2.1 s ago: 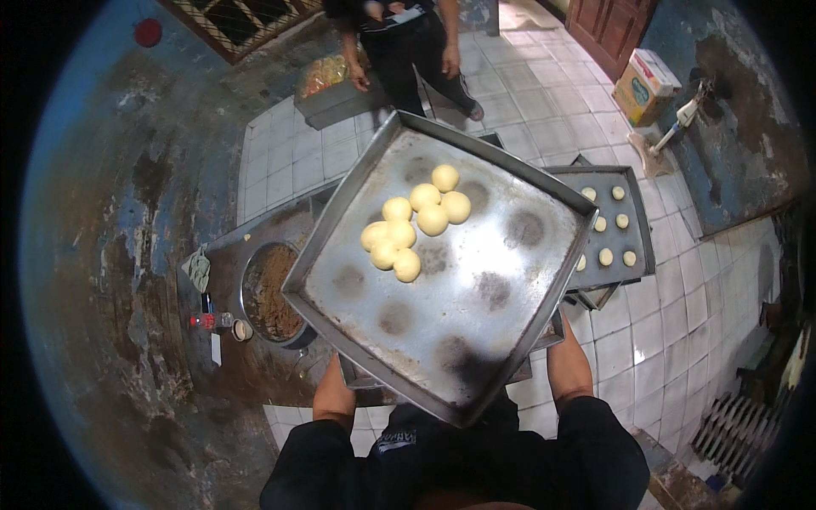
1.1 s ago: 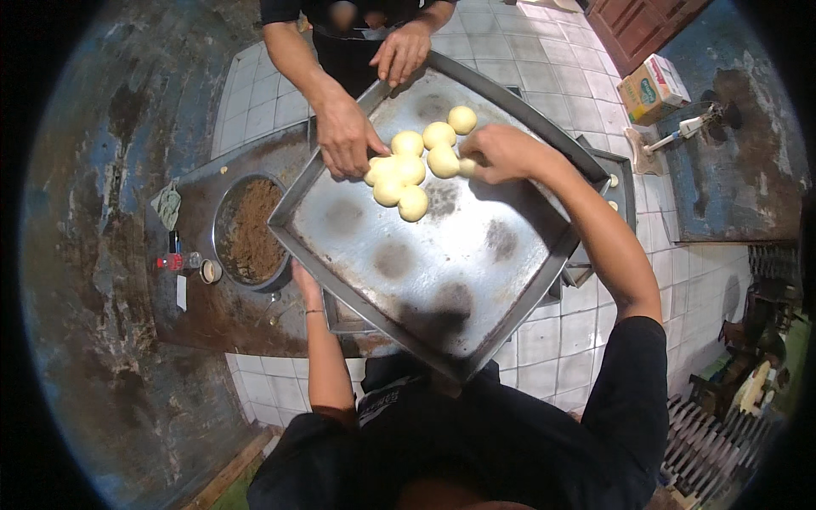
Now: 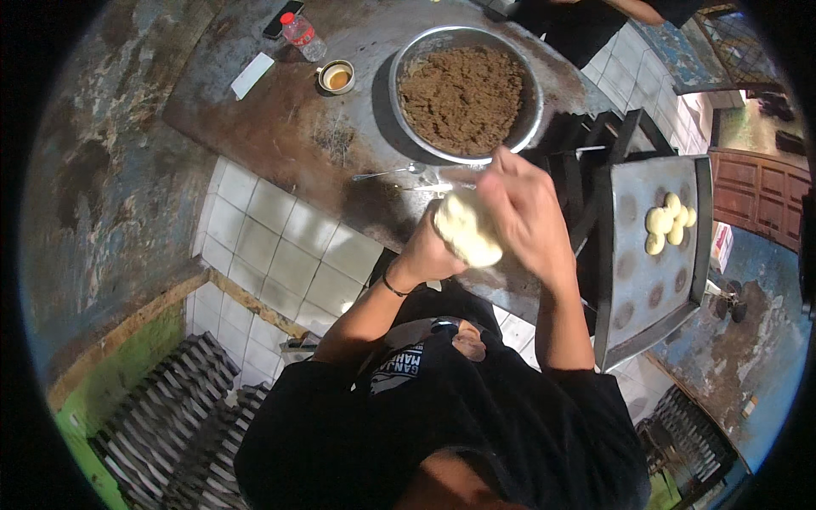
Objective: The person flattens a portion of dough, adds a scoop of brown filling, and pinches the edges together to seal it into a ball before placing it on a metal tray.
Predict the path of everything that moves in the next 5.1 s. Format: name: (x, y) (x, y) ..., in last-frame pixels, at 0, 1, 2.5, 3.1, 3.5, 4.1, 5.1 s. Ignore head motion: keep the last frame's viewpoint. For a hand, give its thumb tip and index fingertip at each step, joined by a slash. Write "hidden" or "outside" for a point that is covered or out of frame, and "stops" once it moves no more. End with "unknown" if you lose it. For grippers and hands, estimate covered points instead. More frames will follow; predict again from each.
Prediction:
pale dough ball: (468, 229) (341, 136) (584, 300) (517, 266) (532, 303) (640, 302) (623, 266)
left hand: (488, 246)/(484, 205) (357, 144)/(352, 134) (596, 315)/(603, 302) (566, 358)/(571, 320) (550, 382)/(596, 315) (633, 315)/(659, 274) (605, 251)/(642, 224)
right hand: (472, 182)/(467, 177) (447, 81)/(450, 75) (580, 357)/(638, 340) (508, 315)/(534, 265) (521, 328)/(533, 288) (628, 316)/(649, 287) (620, 269)/(627, 236)

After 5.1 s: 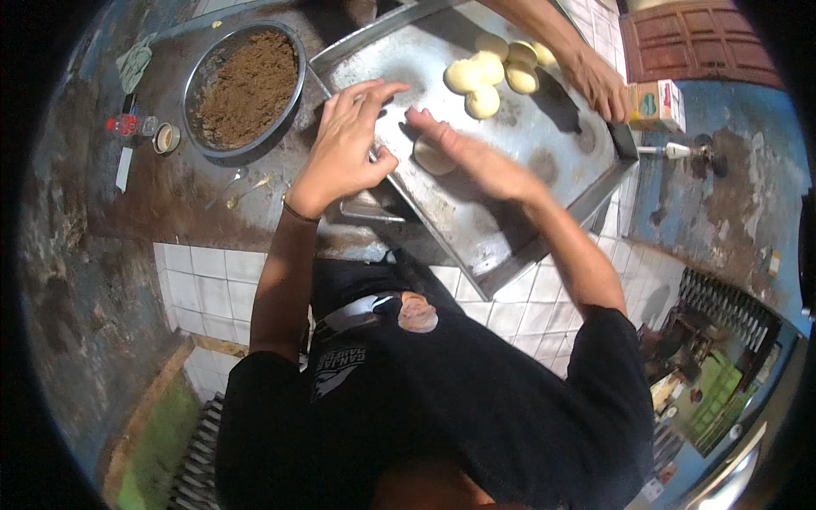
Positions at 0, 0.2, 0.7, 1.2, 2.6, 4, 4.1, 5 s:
pale dough ball: (482, 102) (483, 105) (428, 167) (196, 191) (162, 193) (160, 158) (150, 160) (145, 159)
left hand: (382, 151)/(406, 88) (383, 150)/(406, 90) (395, 128)/(421, 117) (169, 170)/(205, 150) (174, 195)/(163, 187) (193, 165)/(195, 139) (180, 165)/(186, 137) (155, 152)/(168, 134)
right hand: (430, 159)/(425, 115) (486, 122)/(491, 92) (447, 180)/(435, 154) (193, 159)/(206, 164) (238, 137)/(246, 131) (160, 185)/(157, 139) (155, 171)/(158, 138) (148, 170)/(140, 132)

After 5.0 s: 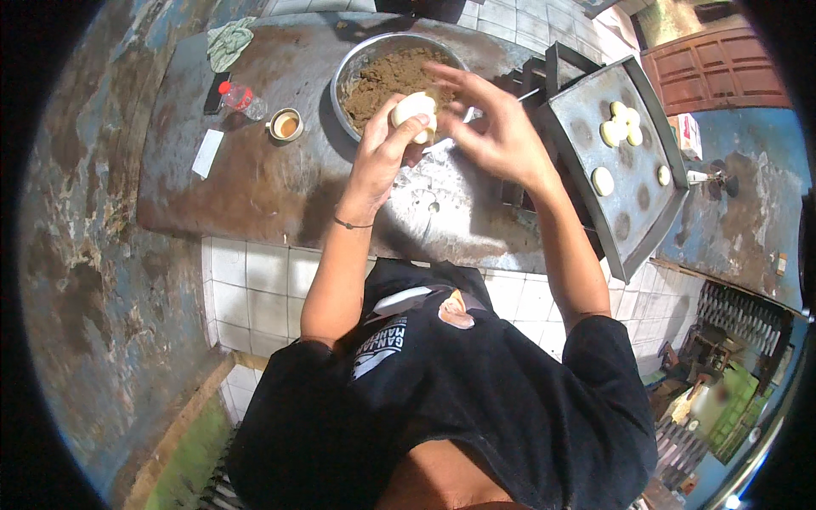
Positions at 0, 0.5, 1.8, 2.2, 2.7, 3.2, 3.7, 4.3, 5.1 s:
pale dough ball: (414, 117) (505, 118) (621, 229) stops
pale dough ball: (634, 135) (634, 135) (634, 135) (634, 135) (618, 125) (633, 177) (521, 194) (332, 194) (377, 129)
left hand: (424, 117)/(428, 106) (525, 103)/(510, 84) (607, 192)/(626, 163) (603, 187)/(622, 162) (602, 188)/(618, 163) (630, 146)/(627, 165) (514, 160)/(500, 141) (347, 192)/(327, 175) (392, 136)/(384, 130)
right hand: (435, 130)/(428, 88) (517, 132)/(503, 112) (613, 235)/(621, 207) (619, 226)/(623, 191) (621, 138)/(618, 121) (632, 190)/(630, 173) (524, 163)/(514, 161) (437, 122)/(433, 99) (437, 102)/(432, 101)

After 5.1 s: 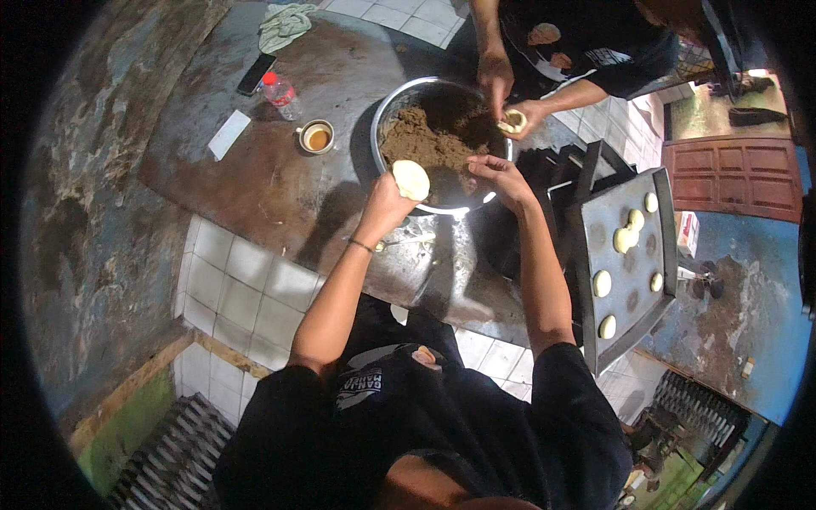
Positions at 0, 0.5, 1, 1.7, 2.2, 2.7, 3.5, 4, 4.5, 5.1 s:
pale dough ball: (411, 180) (473, 169) (457, 182) (508, 222) (576, 276) (663, 341) (655, 327) (629, 298) stops
pale dough ball: (621, 240) (621, 240) (621, 240) (621, 240) (621, 240) (621, 240) (621, 240) (621, 240) (621, 240) (626, 257)
left hand: (423, 192)/(417, 183) (487, 186)/(483, 162) (474, 200)/(469, 164) (487, 197)/(496, 182) (571, 248)/(569, 238) (665, 330)/(673, 308) (639, 319)/(660, 298) (612, 267)/(629, 237) (606, 258)/(619, 237) (614, 257)/(619, 239)
right hand: (474, 166)/(468, 162) (494, 183)/(485, 158) (476, 222)/(492, 146) (483, 254)/(517, 173) (570, 289)/(615, 235) (634, 326)/(642, 304) (646, 334)/(655, 314) (614, 294)/(636, 278) (642, 284)/(642, 264) (628, 261)/(618, 247)

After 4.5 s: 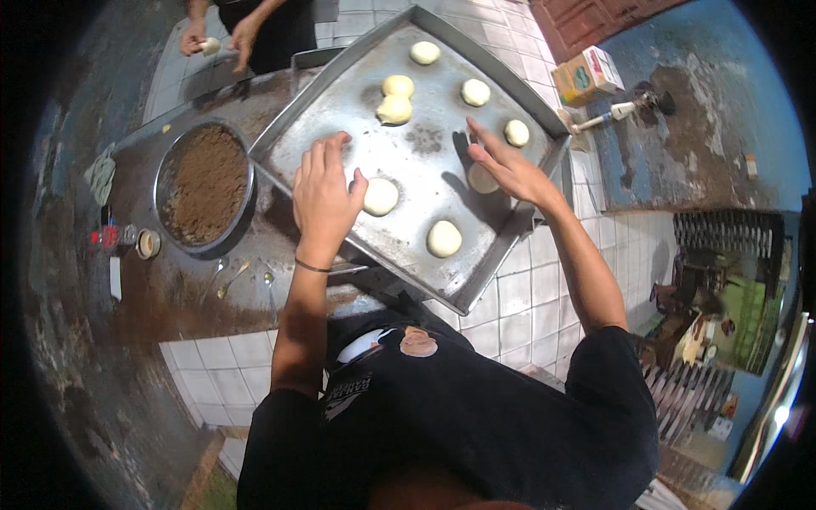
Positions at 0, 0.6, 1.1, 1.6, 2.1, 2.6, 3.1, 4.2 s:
pale dough ball: (394, 110) (400, 140) (301, 164) (182, 282) (161, 317) (156, 318) (155, 246) (150, 286)
left hand: (354, 167)/(342, 134) (356, 160)/(347, 135) (262, 129)/(305, 147) (197, 275)/(195, 254) (172, 315)/(167, 304) (165, 316)/(161, 304) (179, 249)/(175, 231) (148, 268)/(161, 254)
right hand: (469, 152)/(466, 127) (412, 142)/(393, 136) (303, 164)/(315, 143) (164, 255)/(177, 239) (196, 218)/(186, 206) (196, 204)/(194, 195) (154, 254)/(147, 240) (159, 316)/(113, 274)

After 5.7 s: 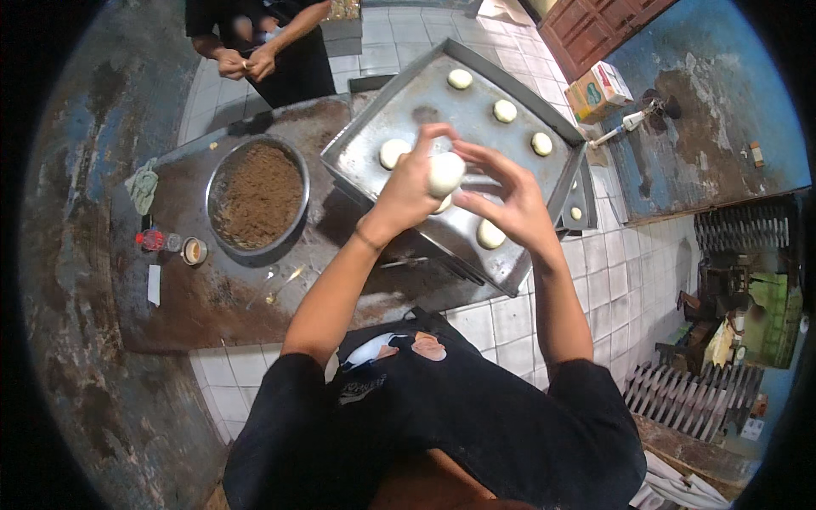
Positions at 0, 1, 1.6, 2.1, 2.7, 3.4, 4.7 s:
square metal baking tray: (462, 163) (462, 163) (474, 161) (524, 161) (452, 169) (439, 152) (439, 152)
pale dough ball: (444, 173) (472, 149) (480, 131) stops
pale dough ball: hidden hidden hidden (416, 161) (382, 333) (252, 253) (210, 285)
left hand: (453, 181)/(443, 132) (418, 185)/(411, 158) (455, 198)/(445, 179) (499, 152)/(476, 131) (422, 225)/(415, 207) (224, 229)/(240, 233) (221, 280)/(216, 279)
right hand: (456, 199)/(458, 159) (457, 139)/(463, 121) (523, 356)/(509, 341) (428, 154)/(430, 131) (402, 333)/(387, 318) (247, 223)/(252, 225) (228, 226)/(231, 223)

